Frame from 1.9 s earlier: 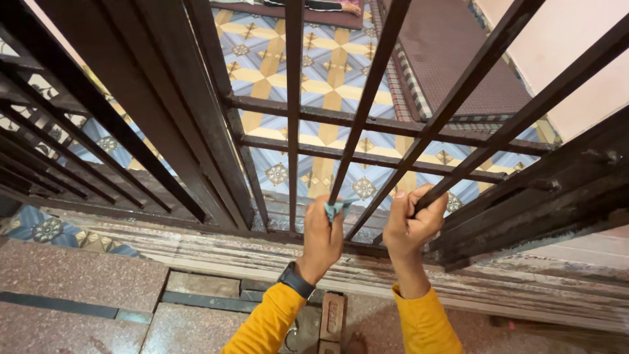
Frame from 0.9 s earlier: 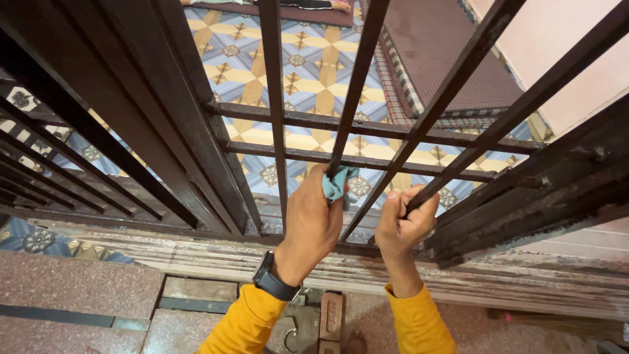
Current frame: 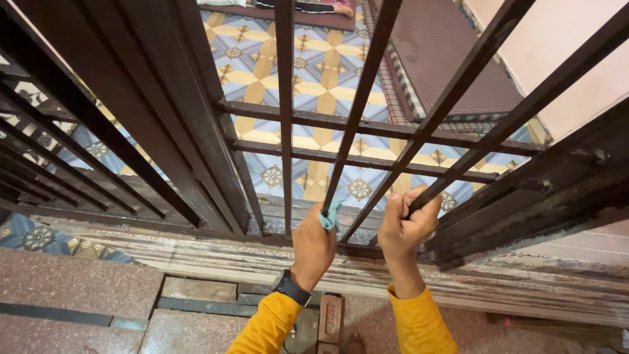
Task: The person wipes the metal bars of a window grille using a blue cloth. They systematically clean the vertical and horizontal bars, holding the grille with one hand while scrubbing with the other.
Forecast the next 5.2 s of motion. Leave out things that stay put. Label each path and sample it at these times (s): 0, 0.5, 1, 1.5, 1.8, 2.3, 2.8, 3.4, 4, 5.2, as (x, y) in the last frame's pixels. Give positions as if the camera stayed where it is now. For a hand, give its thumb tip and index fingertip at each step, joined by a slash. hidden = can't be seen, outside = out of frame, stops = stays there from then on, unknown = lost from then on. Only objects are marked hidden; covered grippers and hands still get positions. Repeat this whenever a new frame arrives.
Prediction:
small blue cloth: (330, 216) (321, 227) (340, 187) (332, 215) (321, 224) (336, 174) (339, 197) (328, 223) (345, 182) (341, 196)
left hand: (329, 219)/(331, 203) (328, 227)/(320, 215) (346, 185)/(343, 174) (332, 216)/(333, 206) (331, 224)/(314, 209) (349, 174)/(348, 169) (341, 194)/(342, 192) (332, 220)/(333, 217) (350, 183)/(344, 169) (341, 199)/(338, 193)

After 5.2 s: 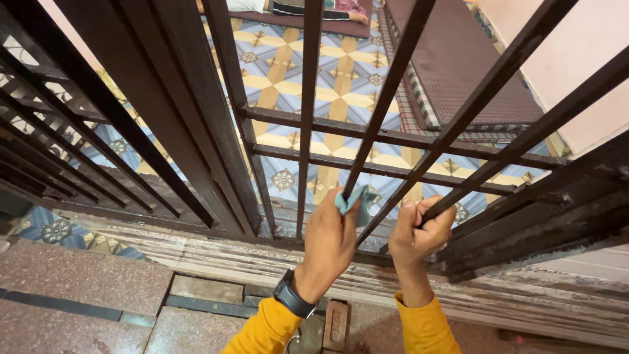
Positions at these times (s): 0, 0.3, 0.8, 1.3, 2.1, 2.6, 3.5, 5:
small blue cloth: (354, 201) (357, 190) (348, 214) (361, 190) (352, 200) (345, 216) (338, 230) (337, 236)
left hand: (354, 203)/(351, 197) (360, 189)/(357, 182) (348, 213)/(346, 210) (371, 193)/(357, 181) (360, 198)/(348, 194) (353, 216)/(344, 211) (345, 230)/(338, 226) (344, 241)/(338, 231)

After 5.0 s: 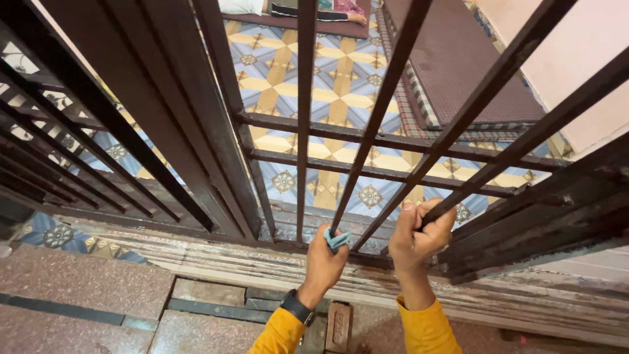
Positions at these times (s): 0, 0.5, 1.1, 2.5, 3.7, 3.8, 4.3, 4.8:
small blue cloth: (336, 239) (345, 197) (336, 228) (329, 220) (344, 193) (343, 195) (334, 201) (330, 208)
left hand: (344, 243)/(338, 234) (350, 198)/(356, 178) (339, 228)/(339, 215) (350, 212)/(342, 219) (372, 181)/(355, 191) (372, 181)/(357, 191) (364, 194)/(349, 204) (360, 200)/(345, 211)

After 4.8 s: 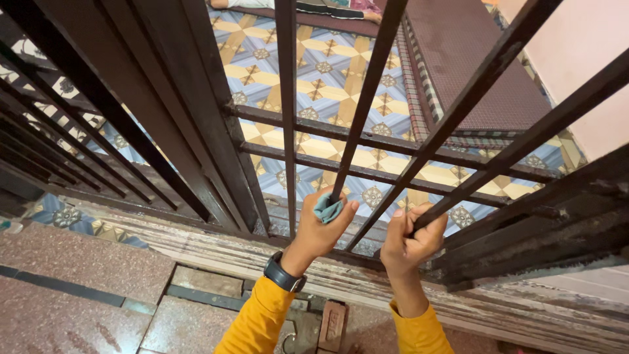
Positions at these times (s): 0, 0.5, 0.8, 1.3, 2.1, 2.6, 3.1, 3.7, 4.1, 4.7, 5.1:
small blue cloth: (327, 207) (321, 234) (278, 243) (301, 191) (294, 199) (299, 203) (298, 217) (287, 243) (242, 178) (267, 182) (255, 153)
left hand: (357, 202)/(342, 212) (321, 228)/(333, 216) (257, 257)/(263, 229) (326, 174)/(308, 178) (323, 186)/(307, 196) (316, 180)/(307, 194) (316, 201)/(306, 209) (292, 237)/(290, 221) (251, 172)/(226, 158) (287, 174)/(247, 148) (266, 143)/(260, 133)

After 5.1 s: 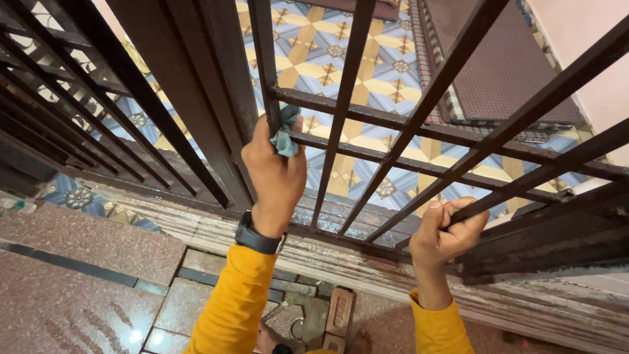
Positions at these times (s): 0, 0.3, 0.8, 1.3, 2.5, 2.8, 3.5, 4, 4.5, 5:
small blue cloth: (285, 135) (289, 150) (293, 193) (291, 214) (293, 180) (296, 201) (295, 210) (293, 206) (296, 233) (324, 167)
left hand: (296, 124)/(291, 113) (294, 137)/(294, 123) (299, 184)/(299, 184) (303, 218)/(289, 199) (292, 189)/(289, 171) (295, 208)/(292, 192) (289, 215)/(295, 198) (291, 211)/(290, 198) (300, 236)/(295, 212) (335, 162)/(344, 155)

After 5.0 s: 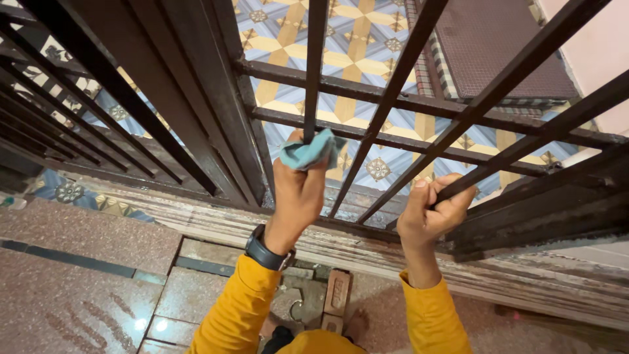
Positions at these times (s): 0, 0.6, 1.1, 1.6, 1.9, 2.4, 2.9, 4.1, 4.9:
small blue cloth: (312, 151) (305, 184) (305, 189) (310, 153) (314, 159) (309, 180) (311, 198) (310, 162) (311, 215)
left hand: (323, 146)/(332, 138) (321, 178)/(321, 173) (308, 194)/(311, 180) (291, 135)/(319, 147) (292, 136)/(322, 155) (302, 171)/(319, 177) (315, 197)/(316, 198) (328, 143)/(326, 147) (311, 220)/(298, 190)

